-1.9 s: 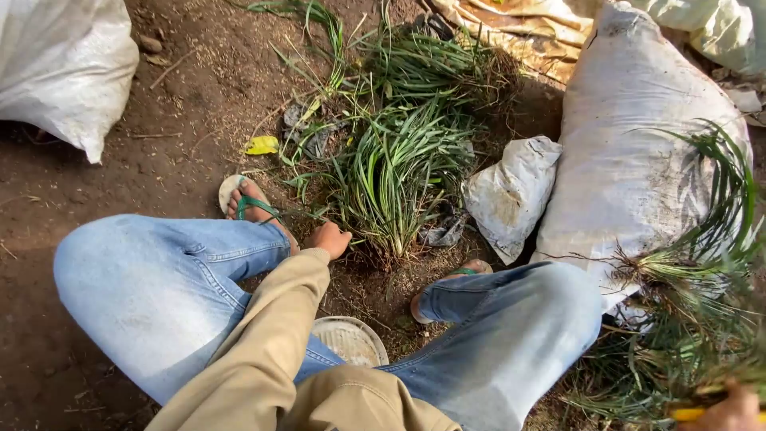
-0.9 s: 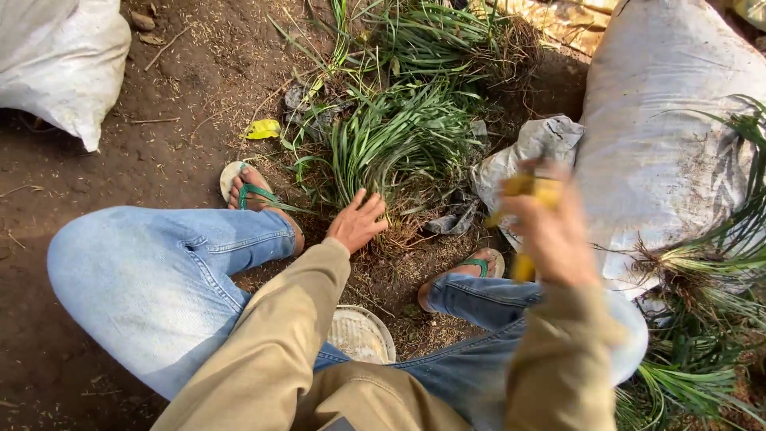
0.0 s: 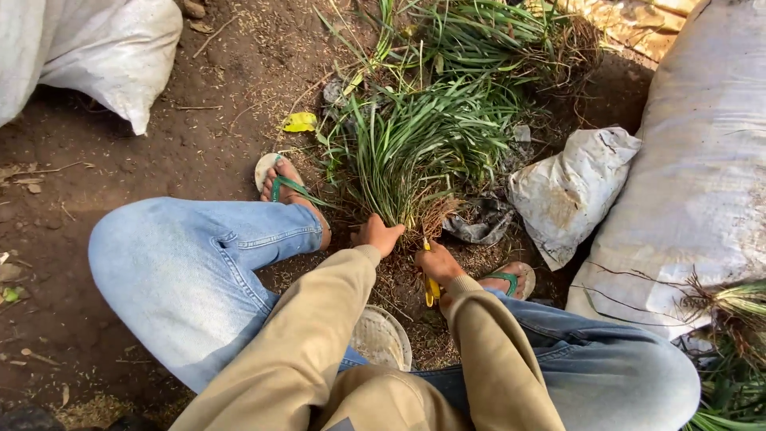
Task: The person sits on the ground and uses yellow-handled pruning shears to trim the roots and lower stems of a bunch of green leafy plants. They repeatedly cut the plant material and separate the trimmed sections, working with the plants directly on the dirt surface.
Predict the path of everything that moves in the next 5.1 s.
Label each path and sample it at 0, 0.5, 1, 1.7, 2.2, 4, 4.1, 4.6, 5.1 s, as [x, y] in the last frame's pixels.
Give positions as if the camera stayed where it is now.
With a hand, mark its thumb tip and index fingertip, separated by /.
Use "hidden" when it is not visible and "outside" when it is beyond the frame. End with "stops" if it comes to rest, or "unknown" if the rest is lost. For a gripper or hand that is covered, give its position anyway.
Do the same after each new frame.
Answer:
yellow-handled pruning shears: [430, 269] [445, 262] [452, 259] [482, 246] [452, 264] [416, 281] [418, 281] [412, 266] [440, 242]
large clump of green plants with roots: [413, 156] [414, 153] [423, 142] [422, 133] [425, 156] [401, 153] [403, 154] [399, 147] [402, 135]
left hand: [408, 228]/[382, 222] [401, 210]/[379, 200] [425, 191]/[409, 194] [433, 193]/[421, 203] [415, 183]/[387, 171] [399, 216]/[424, 203] [400, 234]/[425, 224] [368, 211]/[378, 206] [393, 184]/[397, 189]
right hand: [416, 260]/[421, 253] [441, 271]/[445, 265] [452, 277]/[461, 248] [474, 274]/[469, 229] [443, 285]/[449, 251] [407, 284]/[413, 278] [407, 280]/[409, 276] [411, 278]/[416, 266] [452, 266]/[449, 248]

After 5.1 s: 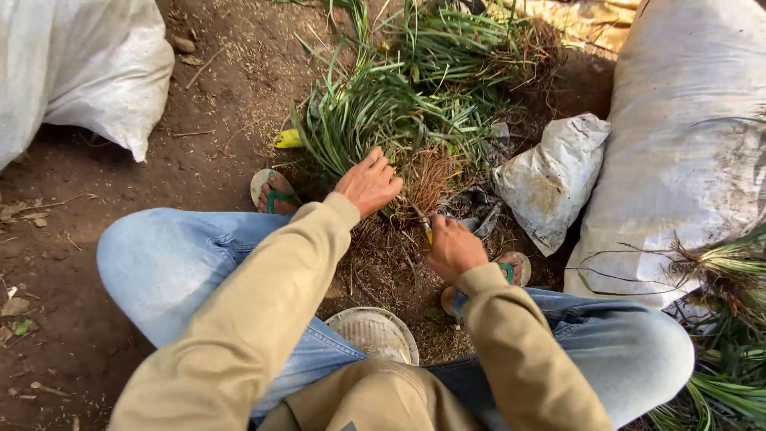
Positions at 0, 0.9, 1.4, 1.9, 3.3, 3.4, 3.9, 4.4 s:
yellow-handled pruning shears: [429, 231] [444, 227] [421, 234] [451, 228] [434, 242] [434, 234] [432, 227] [434, 227]
large clump of green plants with roots: [383, 138] [372, 142] [369, 132] [361, 115] [368, 127] [366, 127] [360, 113] [356, 123]
left hand: [379, 183]/[382, 186] [361, 192]/[368, 192] [373, 199]/[382, 200] [355, 174]/[362, 174] [369, 191]/[376, 195] [370, 191]/[378, 196] [360, 180]/[372, 187] [351, 180]/[364, 183]
right hand: [442, 252]/[438, 236] [434, 247]/[442, 237] [426, 244]/[433, 235] [452, 244]/[454, 223] [437, 256]/[434, 236] [435, 252]/[437, 233] [434, 247]/[436, 226] [433, 240]/[436, 227]

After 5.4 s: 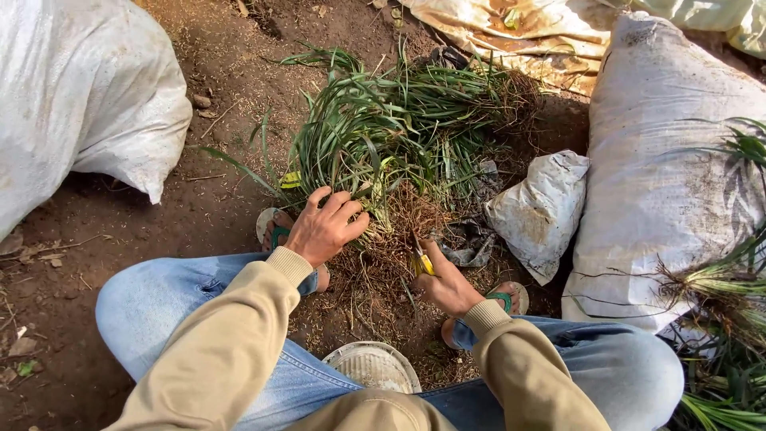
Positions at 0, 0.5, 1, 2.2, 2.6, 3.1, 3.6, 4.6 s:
yellow-handled pruning shears: [423, 261] [427, 262] [424, 261] [421, 268] [453, 250] [436, 257] [428, 262] [424, 266]
left hand: [352, 214]/[362, 219] [356, 220]/[361, 223] [358, 223]/[361, 225] [327, 209]/[348, 212] [317, 193]/[329, 183] [342, 205]/[357, 207] [340, 206]/[357, 211] [331, 210]/[357, 215]
right hand: [421, 283]/[414, 243] [430, 275]/[435, 260] [429, 271]/[436, 262] [414, 285]/[415, 270] [430, 266]/[426, 240] [431, 265]/[430, 238] [428, 271]/[428, 251] [424, 276]/[422, 259]

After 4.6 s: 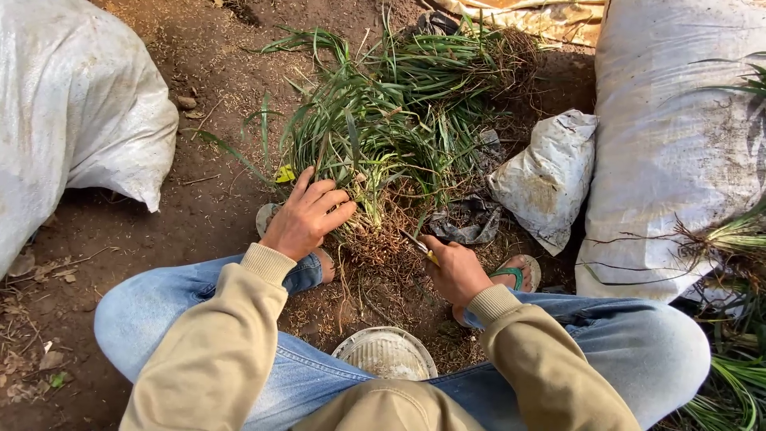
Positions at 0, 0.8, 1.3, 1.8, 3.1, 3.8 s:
yellow-handled pruning shears: [427, 253] [427, 257] [433, 260] hidden [424, 222] [438, 254]
large clump of green plants with roots: [361, 158] [367, 166] [370, 173] [358, 144] [348, 160] [370, 154]
left hand: [324, 204]/[351, 207] [334, 209]/[361, 212] [330, 207]/[353, 210] [311, 181]/[330, 161] [400, 230]/[413, 260] [391, 226]/[384, 229]
right hand: [427, 263]/[425, 246] [423, 271]/[413, 245] [435, 272]/[436, 255] [480, 246]/[474, 247] [417, 235]/[408, 228] [430, 256]/[469, 244]

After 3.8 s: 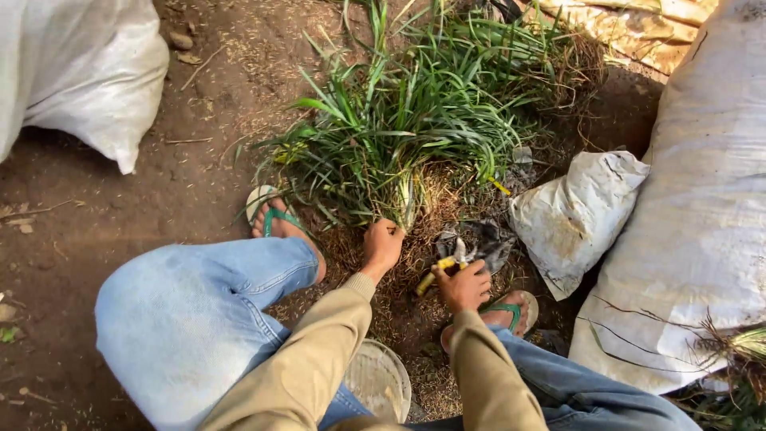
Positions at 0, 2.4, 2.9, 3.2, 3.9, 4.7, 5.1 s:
yellow-handled pruning shears: [444, 266] [449, 306] stops
large clump of green plants with roots: [401, 144] [496, 155] [534, 136] [485, 166] [474, 182] [473, 188] [473, 188]
small tuft of long green leaves: hidden [326, 215] [354, 152] [348, 172] [346, 203] [344, 239] outside
left hand: [405, 231]/[395, 229] [388, 240]/[344, 217] [358, 159]/[351, 163] [381, 197]/[352, 176] [375, 255]/[372, 260] [306, 175]/[312, 178] [307, 191]/[301, 193]
right hand: [436, 267]/[479, 263] [526, 216]/[535, 225] [505, 197]/[525, 190] [435, 238]/[461, 228] [485, 273]/[491, 272] [432, 286]/[413, 272] outside

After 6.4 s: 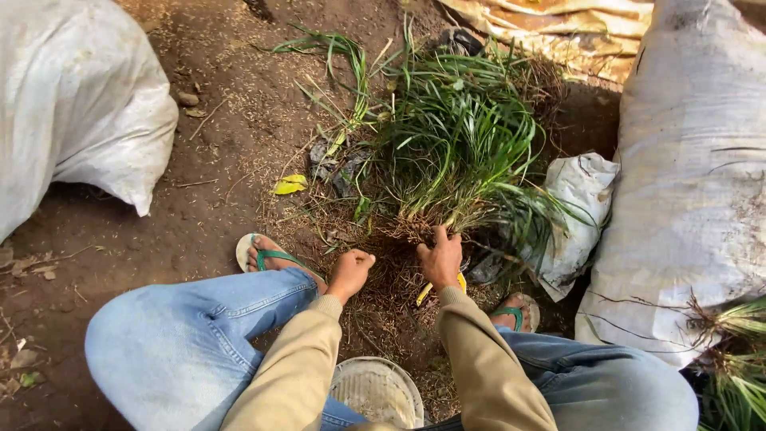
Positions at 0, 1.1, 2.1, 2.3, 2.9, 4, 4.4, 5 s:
large clump of green plants with roots: [452, 162] [408, 239] [369, 245] [372, 229] [343, 219] [330, 232] [374, 243] [374, 243]
small bunch of green leafy shoots: hidden hidden hidden hidden [487, 242] [448, 213] [430, 201] [411, 216]
left hand: [372, 255]/[366, 256] [392, 278]/[380, 273] [389, 253]/[373, 251] [401, 249]/[397, 253] [395, 245]/[399, 253] [396, 244]/[390, 243] [426, 280]/[415, 247] [407, 259]/[410, 262]
right hand: [419, 246]/[431, 230] [402, 281]/[424, 261] [413, 274]/[425, 271] [378, 277]/[418, 267] [420, 282]/[414, 277] [415, 271]/[440, 254] [416, 271]/[433, 255] [435, 246]/[453, 237]

